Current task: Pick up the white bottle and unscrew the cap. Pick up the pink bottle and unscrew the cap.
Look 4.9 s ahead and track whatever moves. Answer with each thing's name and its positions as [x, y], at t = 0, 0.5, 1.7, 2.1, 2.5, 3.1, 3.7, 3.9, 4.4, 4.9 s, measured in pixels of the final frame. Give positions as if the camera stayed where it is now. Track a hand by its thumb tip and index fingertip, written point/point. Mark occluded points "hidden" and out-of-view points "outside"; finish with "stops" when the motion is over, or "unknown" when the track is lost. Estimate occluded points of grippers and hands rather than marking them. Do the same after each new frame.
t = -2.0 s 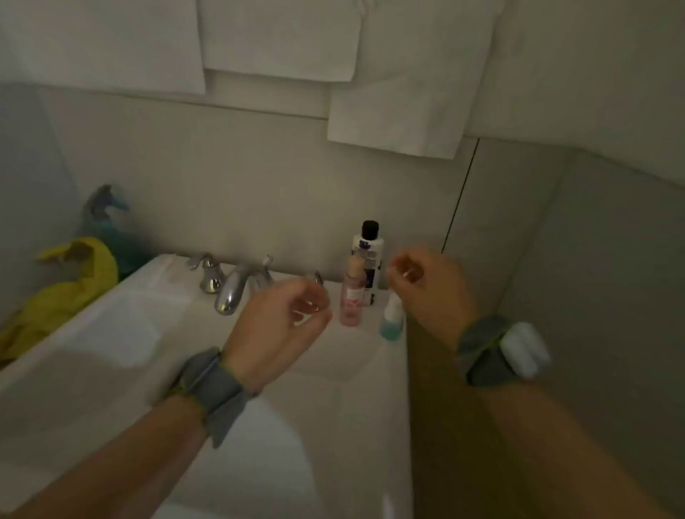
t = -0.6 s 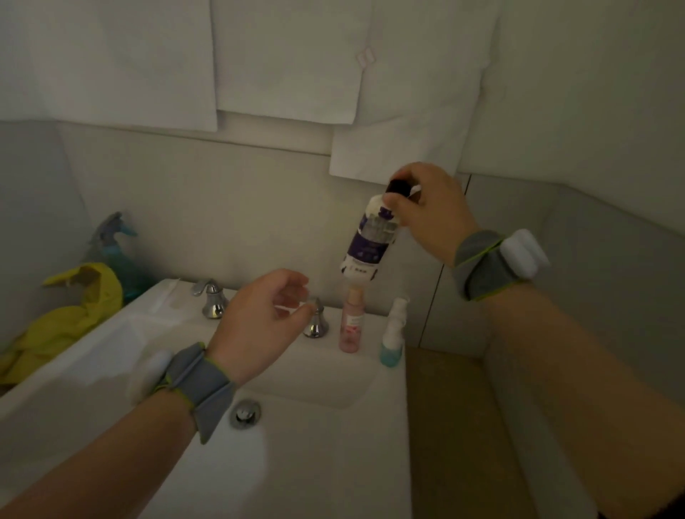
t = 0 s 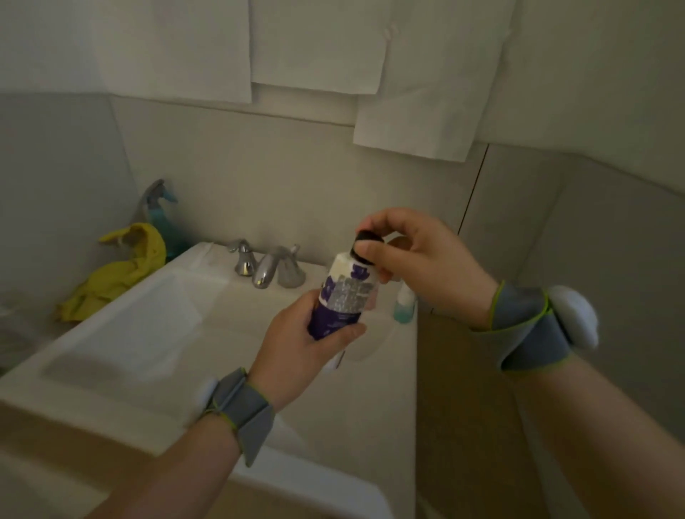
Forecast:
white bottle with purple label: [341, 302] [338, 376] [326, 385] [328, 385] [329, 385] [328, 384] [329, 381] stops
black bottle cap: [367, 244] [372, 347] [364, 347] [365, 349] [363, 356] [362, 353] [419, 362] [450, 398] [448, 429] [446, 436]
left hand: [366, 325]/[350, 301] [358, 392]/[346, 369] [344, 396]/[329, 378] [344, 399]/[330, 380] [344, 401]/[329, 380] [344, 401]/[329, 381] [343, 401]/[332, 383] [342, 400]/[331, 384] [341, 400]/[329, 389] [343, 399]/[327, 382]
right hand: [358, 242]/[356, 236] [354, 316]/[394, 342] [340, 345]/[373, 359] [346, 350]/[370, 338] [352, 343]/[363, 340] [347, 338]/[366, 347] [407, 374]/[416, 343] [438, 405]/[442, 372] [437, 433]/[441, 406] [440, 417]/[451, 384]

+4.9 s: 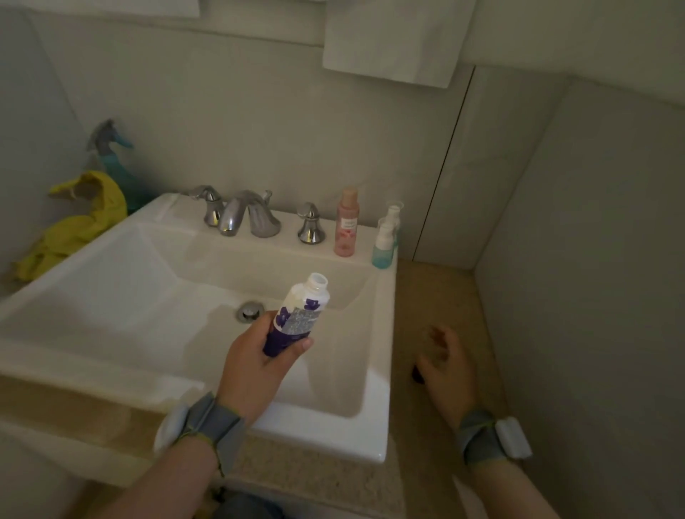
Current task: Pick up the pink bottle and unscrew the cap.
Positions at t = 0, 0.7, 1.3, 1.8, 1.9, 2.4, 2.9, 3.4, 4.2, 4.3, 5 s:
white bottle with purple label: [294, 319] [280, 312] [294, 310] [424, 349] [429, 356] [435, 364] [432, 368] [398, 411] stops
small pink bottle: [346, 229] [343, 233] [382, 252] [501, 349] [505, 356] [506, 373] [507, 379] [442, 391] [311, 363] stops
peach-pink bottle cap: [349, 197] [377, 206] [406, 216] [534, 312] [538, 320] [537, 332] [544, 338] [488, 343] [341, 344] [339, 341] [348, 349]
left hand: [315, 340]/[299, 325] [299, 331]/[286, 317] [314, 329]/[301, 308] [445, 365]/[429, 339] [451, 375]/[435, 344] [451, 382]/[431, 360] [444, 378]/[416, 353] [386, 365]/[374, 342] [319, 387]/[310, 345] stops
right hand: [416, 354]/[428, 324] [345, 196]/[350, 192] [392, 224]/[401, 216] [509, 315]/[522, 304] [512, 323]/[523, 310] [512, 336]/[523, 322] [516, 341]/[531, 327] [463, 346]/[473, 333] [334, 337]/[337, 329] [331, 350]/[324, 322] [332, 361]/[340, 299]

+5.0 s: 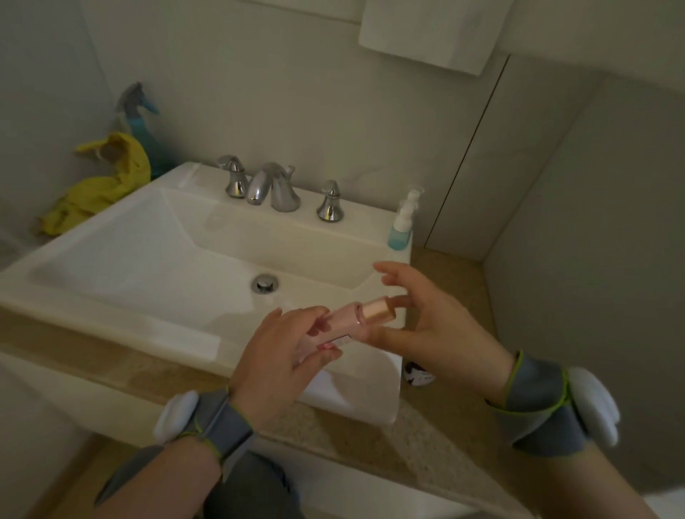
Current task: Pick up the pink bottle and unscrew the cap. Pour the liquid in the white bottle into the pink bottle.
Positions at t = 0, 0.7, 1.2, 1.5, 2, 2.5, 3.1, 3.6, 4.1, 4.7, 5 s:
white bottle with purple label: [417, 373] [417, 373] [417, 373] [417, 373] [417, 373] [417, 373] [447, 338] [367, 258] [292, 255] [296, 255] [298, 252]
small pink bottle: [333, 329] [345, 326] [355, 318] [352, 314] [348, 315] [344, 312] [330, 300] [280, 270] [273, 274] stops
peach-pink bottle cap: [377, 311] [406, 314] [491, 371] [479, 385] [466, 389] hidden hidden hidden [431, 381] stops
left hand: [342, 346]/[335, 312] [350, 347]/[342, 317] [363, 339]/[356, 317] [361, 337]/[353, 314] [359, 336]/[350, 315] [356, 335]/[347, 312] [352, 322]/[335, 301] [293, 290]/[282, 269] [286, 296]/[274, 272] [286, 293]/[279, 266] [288, 294]/[281, 266]
right hand: [360, 322]/[368, 268] [393, 325]/[396, 306] [484, 362]/[488, 352] [471, 379]/[475, 373] [460, 383]/[463, 374] [445, 366]/[472, 339] [413, 334]/[446, 308] [363, 274]/[377, 238] [308, 278]/[314, 244] [315, 283]/[316, 242] [321, 281]/[320, 241]

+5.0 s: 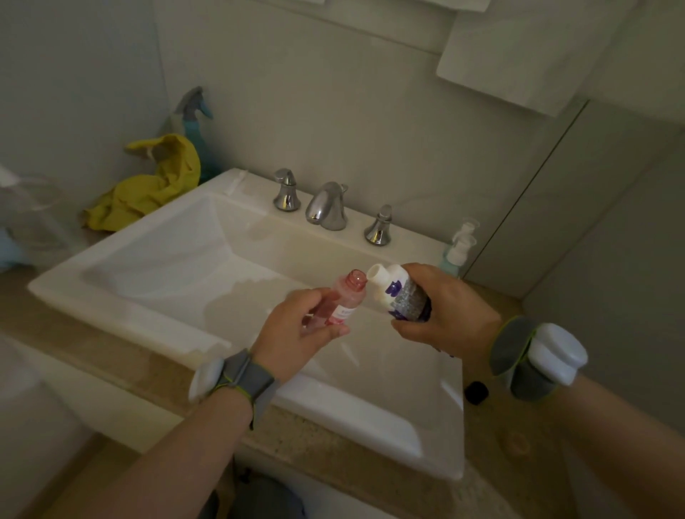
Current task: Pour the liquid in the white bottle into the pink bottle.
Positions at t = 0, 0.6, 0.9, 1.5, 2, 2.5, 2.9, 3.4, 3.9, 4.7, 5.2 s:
right hand: [389, 316]/[389, 273] [397, 313]/[394, 266] [401, 312]/[395, 268] [403, 313]/[395, 269] stops

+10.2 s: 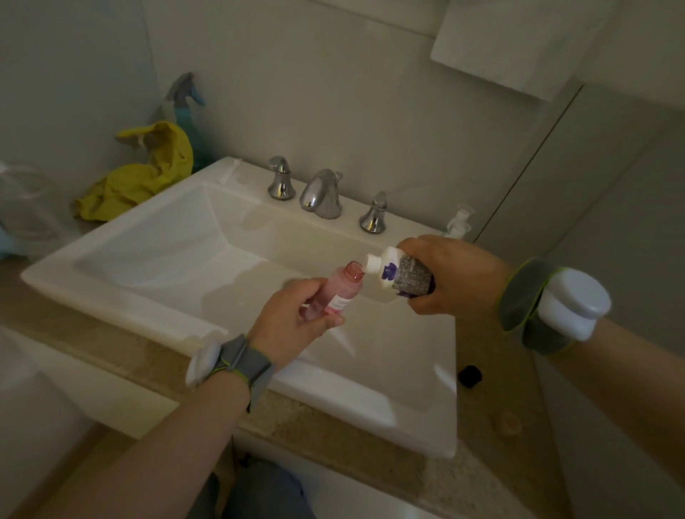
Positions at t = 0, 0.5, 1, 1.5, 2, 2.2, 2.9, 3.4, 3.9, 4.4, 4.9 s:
white bottle with purple label: [407, 273] [407, 273] [407, 272] [407, 272] [407, 272] [406, 271] [406, 273] [405, 275] [444, 291] [506, 291] [498, 315]
small pink bottle: [336, 291] [335, 291] [335, 291] [335, 291] [335, 290] [335, 290] [335, 291] [335, 290] [334, 299] [334, 309] [332, 313]
left hand: [344, 315]/[338, 289] [345, 314]/[338, 289] [344, 314]/[338, 289] [344, 315]/[339, 288] [343, 313]/[337, 286] [344, 313]/[338, 287] [343, 316]/[339, 290] [344, 316]/[339, 289] [346, 325]/[334, 301] [349, 334]/[344, 303] [349, 338]/[340, 300]
right hand: [402, 297]/[395, 255] [401, 296]/[394, 255] [402, 297]/[394, 254] [402, 296]/[394, 252] [401, 296]/[394, 254] [402, 296]/[396, 256] [401, 297]/[394, 255] [398, 298]/[391, 256] [417, 295]/[430, 255] [489, 284]/[509, 264] [481, 304]/[504, 288]

